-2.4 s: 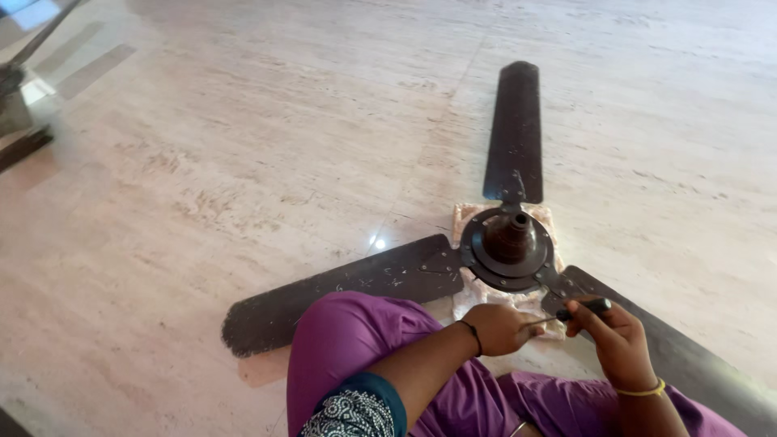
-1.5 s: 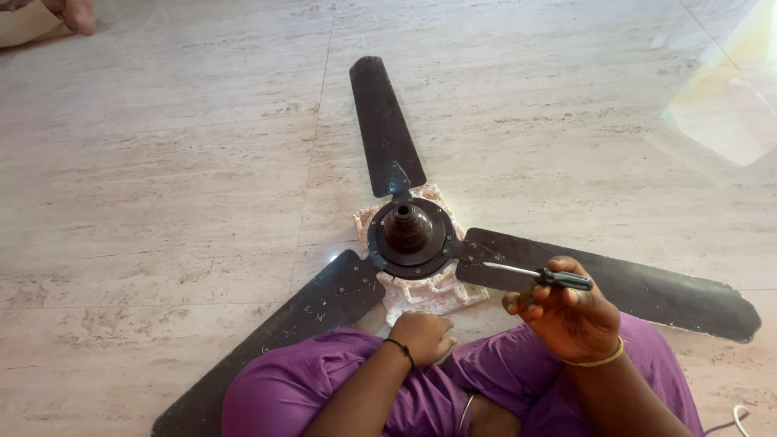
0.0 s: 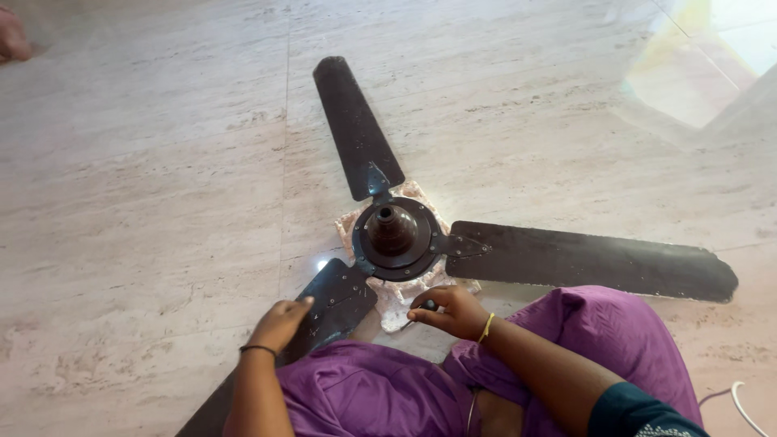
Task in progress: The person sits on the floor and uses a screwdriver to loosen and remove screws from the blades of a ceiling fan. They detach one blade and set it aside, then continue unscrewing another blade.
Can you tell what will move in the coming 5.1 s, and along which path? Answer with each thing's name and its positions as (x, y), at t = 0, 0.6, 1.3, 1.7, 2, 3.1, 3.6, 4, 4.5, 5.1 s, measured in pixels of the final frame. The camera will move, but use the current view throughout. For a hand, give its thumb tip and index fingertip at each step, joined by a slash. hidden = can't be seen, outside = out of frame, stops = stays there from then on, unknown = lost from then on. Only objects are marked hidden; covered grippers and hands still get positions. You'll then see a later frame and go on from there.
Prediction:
black-handled screwdriver: (422, 311) (417, 297) (408, 291) (406, 300) (404, 306) (406, 313) (377, 270) (361, 265) stops
left hand: (312, 299)/(301, 317) (330, 300)/(314, 298) (333, 290)/(321, 288) (336, 302)/(320, 306) (328, 300)/(315, 315) (272, 265)/(274, 279) (326, 289)/(298, 291) (332, 298)/(312, 308) stops
right hand: (415, 320)/(417, 311) (426, 304)/(422, 296) (417, 302)/(412, 292) (412, 311)/(406, 302) (410, 318)/(405, 307) (410, 325)/(404, 311) (375, 273)/(377, 262) (370, 265)/(361, 244) (364, 272)/(366, 249) (362, 269)/(363, 248)

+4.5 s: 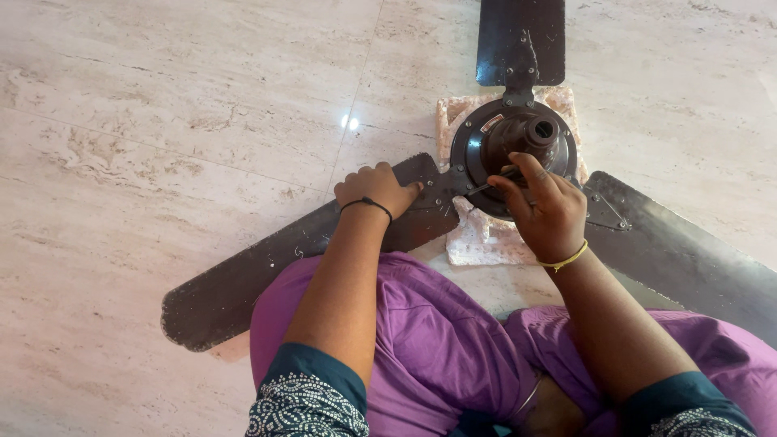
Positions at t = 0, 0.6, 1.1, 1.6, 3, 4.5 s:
black-handled screwdriver: (495, 181) (498, 177) (494, 169) (481, 171) (494, 176) hidden
left hand: (423, 188)/(385, 180) (423, 190)/(385, 179) (425, 191)/(385, 178) (494, 190)/(493, 150) (496, 186)/(506, 160) (515, 175)/(509, 165)
right hand: (492, 181)/(516, 153) (494, 178)/(517, 153) (497, 165)/(501, 144) (490, 178)/(487, 155) (488, 190)/(494, 163) (472, 164)/(472, 157)

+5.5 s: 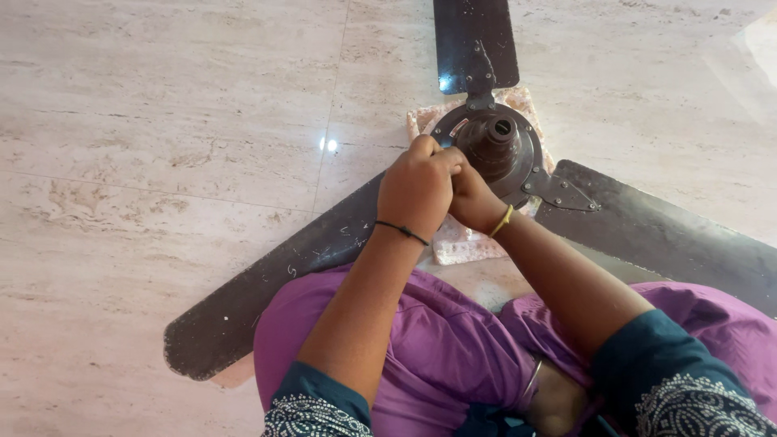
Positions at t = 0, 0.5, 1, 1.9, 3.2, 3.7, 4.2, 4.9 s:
black-handled screwdriver: hidden hidden (465, 168) (478, 179) (467, 162) (471, 160) (468, 163) (459, 148)
left hand: (455, 166)/(457, 165) (469, 179)/(481, 163) (470, 177)/(469, 158) (473, 176)/(473, 161) (469, 169)/(468, 152) (469, 170)/(472, 153) (477, 176)/(467, 159) (462, 152)/(463, 133)
right hand: (430, 192)/(431, 166) (465, 185)/(467, 161) (460, 181)/(462, 160) (478, 187)/(485, 168) (467, 184)/(464, 156) (462, 180)/(467, 156) (471, 184)/(472, 148) (456, 192)/(459, 177)

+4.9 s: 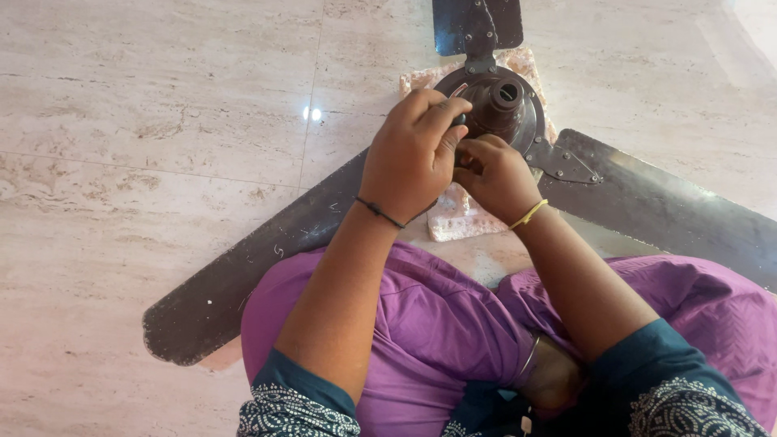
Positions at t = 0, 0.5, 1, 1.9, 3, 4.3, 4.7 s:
black-handled screwdriver: (459, 124) (447, 118) (469, 120) (456, 148) (458, 151) (461, 153) (466, 154)
left hand: (463, 128)/(464, 107) (457, 123)/(449, 101) (481, 134)/(472, 114) (470, 154)/(463, 134) (471, 158)/(464, 137) (473, 158)/(466, 138) (477, 156)/(474, 138)
right hand: (454, 171)/(458, 155) (450, 167)/(453, 163) (513, 187)/(520, 172) (506, 235)/(501, 206) (484, 250)/(481, 207) (478, 249)/(478, 207) (480, 252)/(475, 204)

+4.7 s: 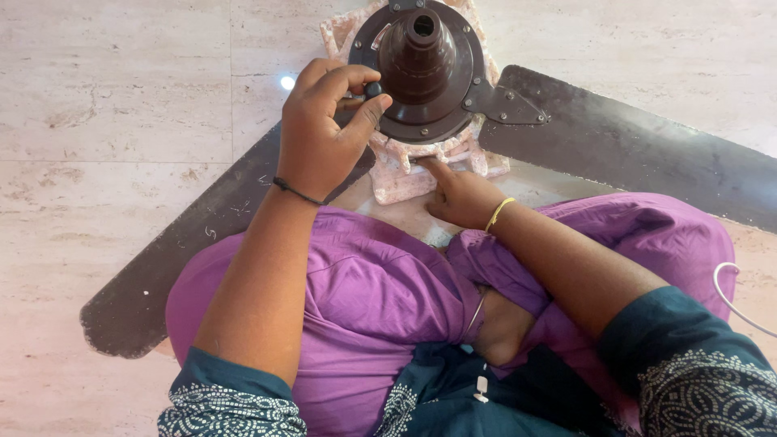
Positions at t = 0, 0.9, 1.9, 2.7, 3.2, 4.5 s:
black-handled screwdriver: (374, 97) (376, 99) (340, 71) (354, 73) (360, 74) (365, 63)
left hand: (387, 99)/(378, 78) (386, 100)/(378, 80) (359, 72)/(342, 46) (363, 71)/(346, 45) (383, 75)/(353, 61) (373, 65)/(369, 39)
right hand: (431, 208)/(422, 158) (430, 213)/(417, 157) (510, 262)/(407, 226) (408, 370)/(377, 276) (413, 369)/(376, 272) (407, 358)/(368, 277)

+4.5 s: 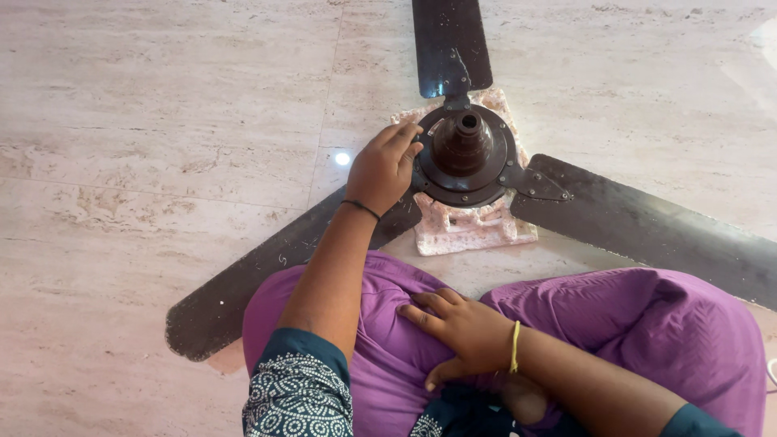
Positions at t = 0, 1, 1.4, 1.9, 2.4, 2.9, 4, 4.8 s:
black-handled screwdriver: (415, 142) (417, 159) (424, 143) (420, 144) (415, 137) (415, 142) stops
left hand: (421, 144)/(420, 127) (403, 152)/(412, 136) (424, 148)/(409, 139) (422, 151)/(411, 136) (410, 142)/(406, 132) (401, 145)/(408, 125) (410, 142)/(406, 125) (424, 147)/(414, 131)
right hand: (429, 387)/(401, 307) (421, 162)/(418, 150) (426, 152)/(425, 140) (423, 152)/(416, 137) (418, 149)/(415, 132) (421, 152)/(414, 143) (417, 152)/(412, 129) (430, 140)/(425, 135)

